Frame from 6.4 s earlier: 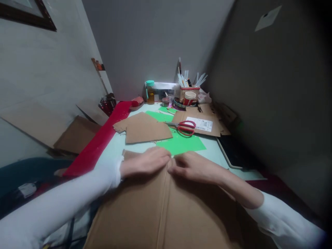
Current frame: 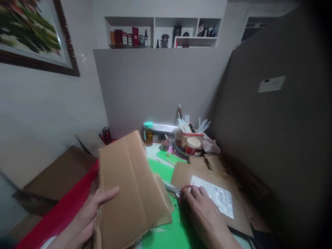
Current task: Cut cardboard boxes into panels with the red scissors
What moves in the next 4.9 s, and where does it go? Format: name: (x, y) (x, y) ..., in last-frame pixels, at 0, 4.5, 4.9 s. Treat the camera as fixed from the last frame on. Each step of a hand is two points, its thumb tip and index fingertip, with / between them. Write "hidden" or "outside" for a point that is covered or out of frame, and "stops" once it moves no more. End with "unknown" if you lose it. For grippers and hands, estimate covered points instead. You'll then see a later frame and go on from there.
large brown cardboard sheet: (130, 190) (119, 188) (110, 185)
red-handled scissors: (177, 192) (165, 228) (161, 223)
left hand: (122, 190)/(123, 185) (114, 196)/(106, 181) (108, 198)/(94, 183)
right hand: (195, 204)/(184, 193) (146, 241)/(146, 227) (143, 232)/(156, 239)

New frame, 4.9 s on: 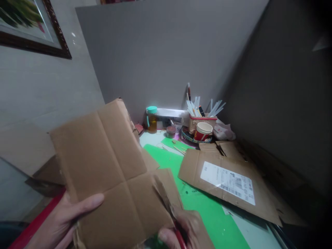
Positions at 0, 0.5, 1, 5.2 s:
large brown cardboard sheet: (112, 176) (107, 176) (103, 176) (108, 172)
red-handled scissors: (174, 220) (175, 224) (174, 218) (170, 206)
right hand: (154, 232)/(169, 238) (156, 246)/(154, 225) (157, 229)/(157, 228) (157, 226)/(155, 207)

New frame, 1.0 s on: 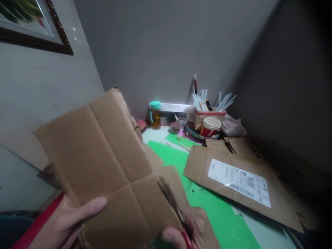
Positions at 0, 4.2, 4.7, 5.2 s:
red-handled scissors: (181, 218) (176, 207) (172, 208) (172, 207)
left hand: (110, 196)/(97, 175) (87, 163)/(86, 149) (84, 160)/(87, 147) (85, 160)/(86, 148)
right hand: (163, 231)/(162, 227) (163, 228)/(160, 206) (158, 228)/(159, 213) (160, 223)/(162, 214)

